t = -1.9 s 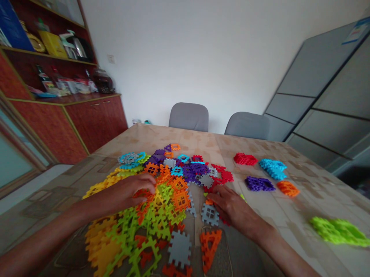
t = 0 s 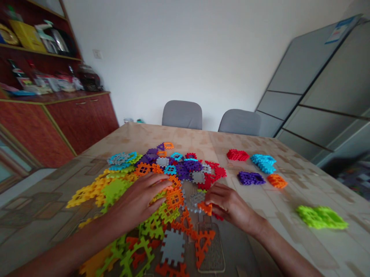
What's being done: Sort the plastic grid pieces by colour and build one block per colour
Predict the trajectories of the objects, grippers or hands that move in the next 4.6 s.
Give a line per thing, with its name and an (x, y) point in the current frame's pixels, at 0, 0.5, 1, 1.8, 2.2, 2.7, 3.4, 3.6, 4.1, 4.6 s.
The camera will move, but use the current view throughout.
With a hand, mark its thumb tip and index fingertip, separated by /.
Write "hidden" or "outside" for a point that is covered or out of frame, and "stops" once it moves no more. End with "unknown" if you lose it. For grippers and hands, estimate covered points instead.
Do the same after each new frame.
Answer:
orange triangle piece: (206, 207) (211, 188) (230, 176) (213, 221) (204, 247) (204, 245) (201, 237) hidden hidden hidden
orange triangle piece: (184, 224) (184, 224) (184, 224) (184, 224) (184, 224) (189, 225) (198, 227) (209, 242) (211, 238) (199, 241)
grey window square piece: (195, 200) (203, 193) (191, 202) (195, 194) stops
left hand: (162, 197)/(173, 186) (196, 194)/(192, 198) (180, 197)/(174, 202) (181, 230)/(190, 216) (179, 219)/(187, 218) (178, 224)/(183, 222) (191, 219)/(189, 228) (200, 234)/(197, 245) (200, 216)/(211, 222) (156, 208)/(168, 207)
right hand: (206, 205)/(207, 211) (210, 194)/(216, 200) (227, 176)/(229, 184) (206, 244)/(210, 250) (207, 251)/(208, 247) (208, 244)/(207, 240) (210, 232)/(207, 229) (212, 236)/(205, 224) (214, 234)/(209, 236) (202, 231)/(191, 233)

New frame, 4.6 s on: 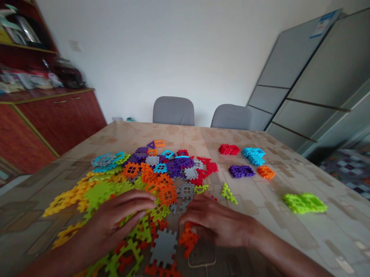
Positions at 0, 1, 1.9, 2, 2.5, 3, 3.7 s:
orange triangle piece: (188, 239) (192, 234) (200, 238) stops
left hand: (143, 209)/(157, 207) (136, 201)/(144, 199) (119, 192)/(126, 187) (118, 199)/(126, 191) (120, 233)/(136, 203) (120, 207)/(139, 197) (139, 215)/(142, 196)
right hand: (193, 227)/(182, 230) (195, 237)/(189, 229) (208, 239)/(196, 230) (211, 243)/(197, 230) (217, 247)/(200, 221) (212, 226)/(201, 213) (210, 228)/(198, 218)

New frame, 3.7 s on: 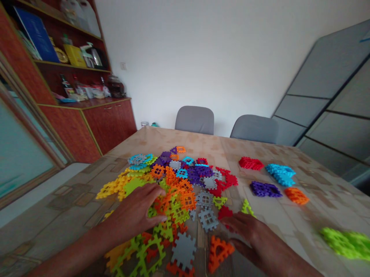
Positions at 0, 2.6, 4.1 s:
left hand: (163, 214)/(165, 197) (142, 236)/(153, 229) (176, 237)/(177, 251)
right hand: (229, 242)/(217, 229) (228, 245)/(226, 239) (214, 251)/(209, 242)

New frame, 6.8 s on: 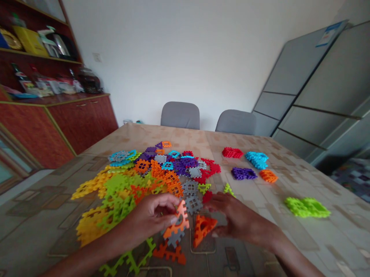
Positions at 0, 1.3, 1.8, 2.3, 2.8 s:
orange triangle piece: (179, 221) (204, 226) (205, 229) (203, 230) (200, 231)
left hand: (178, 217)/(181, 211) (202, 216)/(212, 201) (196, 210)/(205, 200) (176, 245)/(194, 235) (176, 227)/(191, 224)
right hand: (209, 236)/(202, 214) (204, 248)/(212, 239) (215, 234)/(205, 217) (205, 238)/(203, 225) (206, 242)/(195, 223)

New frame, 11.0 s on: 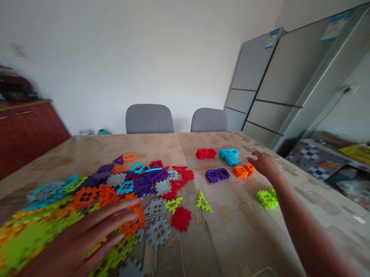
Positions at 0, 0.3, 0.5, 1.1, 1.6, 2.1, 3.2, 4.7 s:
solid grey square piece: (132, 270) (132, 270) (132, 270) outside outside (196, 274) stops
grey window square piece: (156, 209) (156, 209) (156, 209) (156, 209) (156, 209) (159, 207) (160, 227) (150, 213)
right hand: (246, 158)/(248, 155) (207, 183)/(201, 177) (174, 246)/(163, 246) (162, 251)/(156, 234) (167, 244)/(163, 224) (174, 249)/(168, 230) (198, 246)/(187, 230) (188, 234)/(176, 222)

